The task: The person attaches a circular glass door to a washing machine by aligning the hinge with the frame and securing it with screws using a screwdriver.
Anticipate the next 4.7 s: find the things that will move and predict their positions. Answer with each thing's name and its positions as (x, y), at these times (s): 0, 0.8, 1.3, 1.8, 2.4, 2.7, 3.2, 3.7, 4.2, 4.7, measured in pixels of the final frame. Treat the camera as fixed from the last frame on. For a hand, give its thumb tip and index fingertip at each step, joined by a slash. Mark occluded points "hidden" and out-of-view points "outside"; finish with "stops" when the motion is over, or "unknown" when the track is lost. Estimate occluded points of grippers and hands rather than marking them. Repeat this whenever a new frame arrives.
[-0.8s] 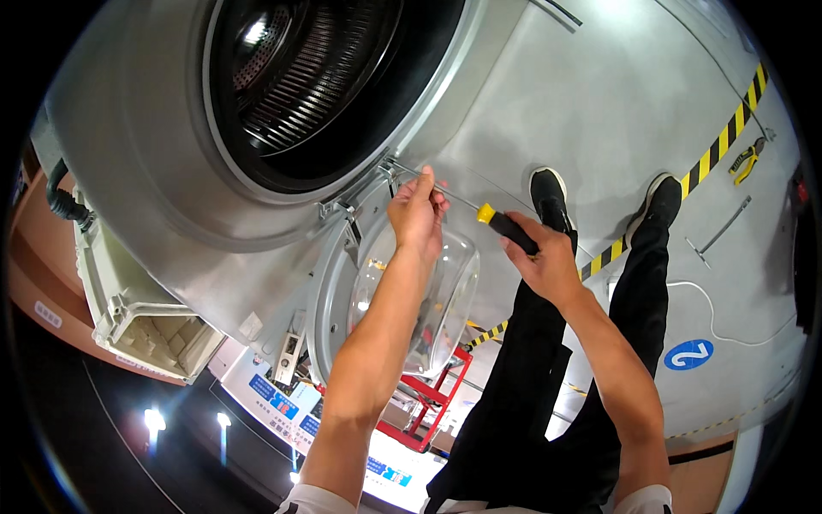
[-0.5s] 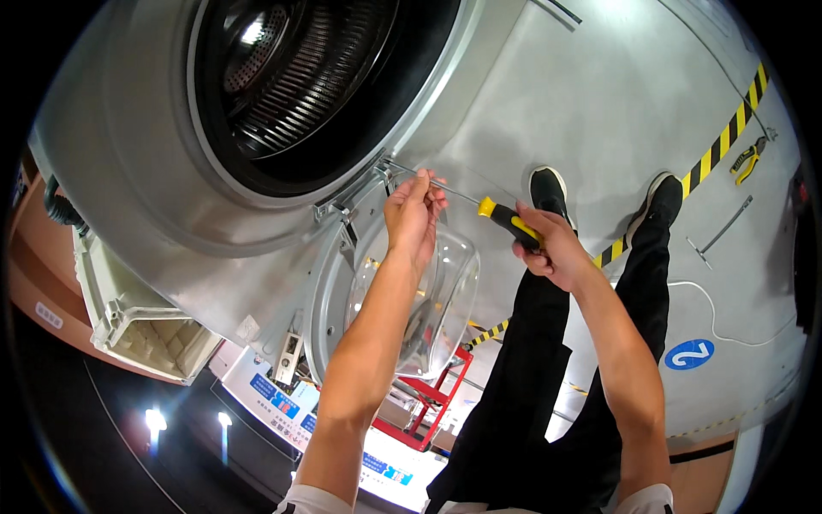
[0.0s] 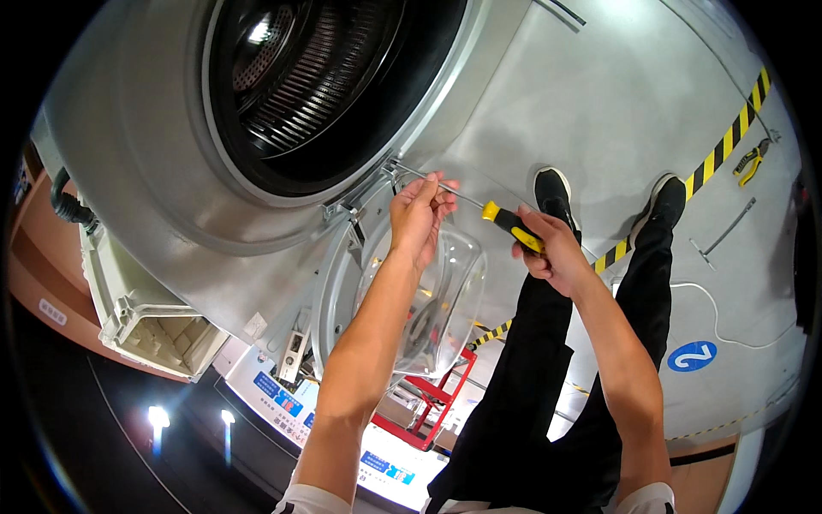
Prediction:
yellow and black screwdriver: (489, 211) (488, 210) (487, 213) (483, 218) (482, 217) (486, 216) (462, 294) (446, 290) stops
left hand: (433, 173)/(443, 177) (435, 169)/(444, 179) (436, 172)/(445, 182) (435, 175)/(442, 184) (431, 175)/(437, 183) (438, 175)/(443, 184) (400, 247)/(413, 237) (384, 242)/(399, 230) stops
right hand: (523, 211)/(515, 217) (524, 209)/(520, 224) (514, 221)/(500, 221) (507, 238)/(500, 224) (499, 230)/(494, 226) (507, 227)/(503, 235) (483, 331)/(487, 293) (461, 328)/(466, 291) stops

